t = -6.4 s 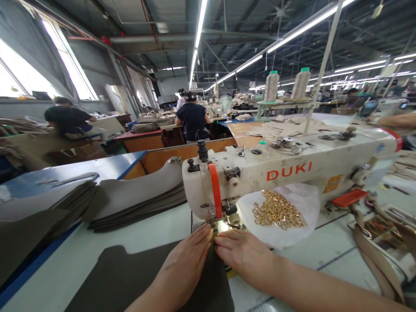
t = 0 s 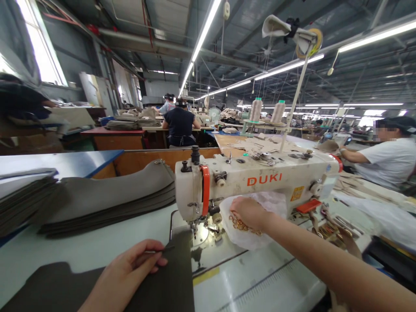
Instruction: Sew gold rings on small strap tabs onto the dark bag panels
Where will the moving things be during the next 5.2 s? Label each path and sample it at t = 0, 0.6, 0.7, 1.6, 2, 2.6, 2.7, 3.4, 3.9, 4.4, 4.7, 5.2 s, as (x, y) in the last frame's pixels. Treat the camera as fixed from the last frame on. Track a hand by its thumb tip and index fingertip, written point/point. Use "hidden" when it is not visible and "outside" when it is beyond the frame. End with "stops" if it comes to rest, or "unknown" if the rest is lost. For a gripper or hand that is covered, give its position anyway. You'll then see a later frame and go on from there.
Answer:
small dark strap tab: hidden (164, 257) (166, 258) (172, 268) (173, 264) (176, 268) (174, 266) (175, 264) (170, 281) (175, 276) (177, 271) (176, 270)
gold ring: hidden (226, 232) (225, 240) (180, 265) (179, 260) (180, 264) (175, 267) (178, 265) (171, 278) (175, 275) (173, 273) (174, 271)
right hand: (229, 216)/(230, 212) (224, 234)/(225, 232) (221, 244)/(221, 241) (182, 263)/(180, 266) (181, 262)/(181, 261) (184, 266)/(180, 269) (182, 267)/(175, 272) (177, 264)/(184, 264) (170, 279)/(175, 276) (185, 282)/(183, 283) (184, 277)/(184, 276) (182, 277)/(182, 270)

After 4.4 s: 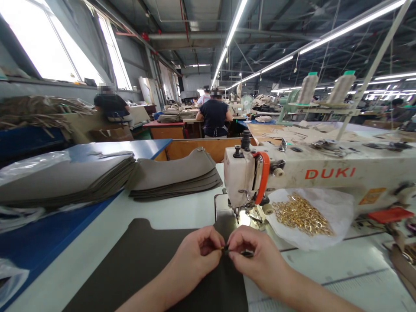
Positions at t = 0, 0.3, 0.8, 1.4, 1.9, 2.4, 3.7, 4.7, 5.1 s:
dark bag panel: (157, 267) (157, 267) (157, 267) (157, 267) (157, 267) (163, 263) (168, 288) (168, 280) (169, 279)
small dark strap tab: (226, 249) (227, 245) (226, 244) (227, 244) (229, 247) (238, 252) (234, 240) (237, 239) (241, 239)
left hand: (218, 256)/(218, 253) (221, 250)/(221, 248) (219, 249)/(222, 248) (223, 247)/(225, 254) (223, 251)/(227, 258) (219, 237)/(227, 226) (230, 241)/(234, 248) stops
right hand: (235, 257)/(234, 257) (234, 252)/(234, 252) (232, 251)/(231, 246) (232, 250)/(228, 254) (236, 252)/(233, 259) (250, 257)/(248, 264) (232, 240)/(235, 244) (242, 246)/(240, 250) (258, 282)/(249, 273)

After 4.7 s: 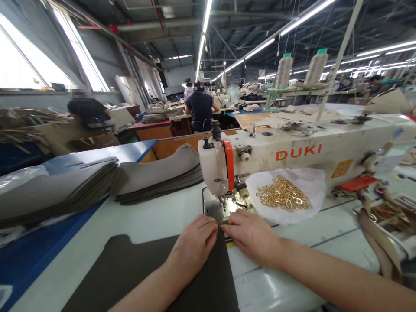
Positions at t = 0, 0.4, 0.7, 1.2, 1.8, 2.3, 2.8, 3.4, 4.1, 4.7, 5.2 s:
dark bag panel: (151, 274) (151, 272) (155, 261) (156, 258) (156, 261) (151, 270) (164, 246) (169, 233) (164, 244) (164, 237) (167, 235)
small dark strap tab: (222, 227) (225, 226) (223, 223) (224, 224) (220, 227) (219, 227) (223, 214) (224, 205) hidden hidden hidden
left hand: (216, 229)/(219, 237) (216, 228)/(220, 236) (215, 227)/(220, 236) (217, 225)/(221, 233) (217, 226)/(222, 232) (214, 230)/(223, 231) (218, 216)/(227, 218) (220, 206)/(227, 209) (214, 219)/(225, 211) stops
right hand: (227, 232)/(226, 236) (241, 261)/(233, 255) (224, 258)/(225, 252) (222, 259)/(223, 258) (224, 248)/(219, 240) (225, 244)/(221, 240) (230, 228)/(227, 227) (231, 222)/(227, 220) (230, 232)/(227, 230) (228, 231)/(229, 232) (229, 227)/(228, 227)

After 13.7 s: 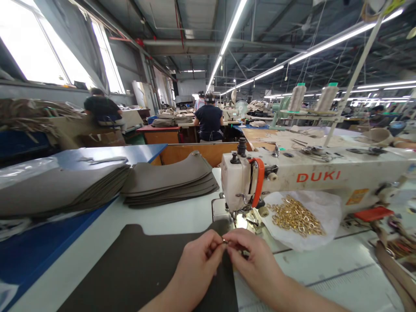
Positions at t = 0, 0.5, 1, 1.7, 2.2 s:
small dark strap tab: (226, 244) (226, 249) (223, 253) (227, 245) (226, 245)
left hand: (223, 246)/(223, 255) (225, 236)/(224, 242) (225, 256)/(223, 253) (224, 253)/(219, 251) (222, 249)/(219, 247)
right hand: (233, 249)/(222, 245) (229, 246)/(232, 245) (225, 255)/(228, 250) (232, 249)/(234, 251) (230, 250)/(229, 244)

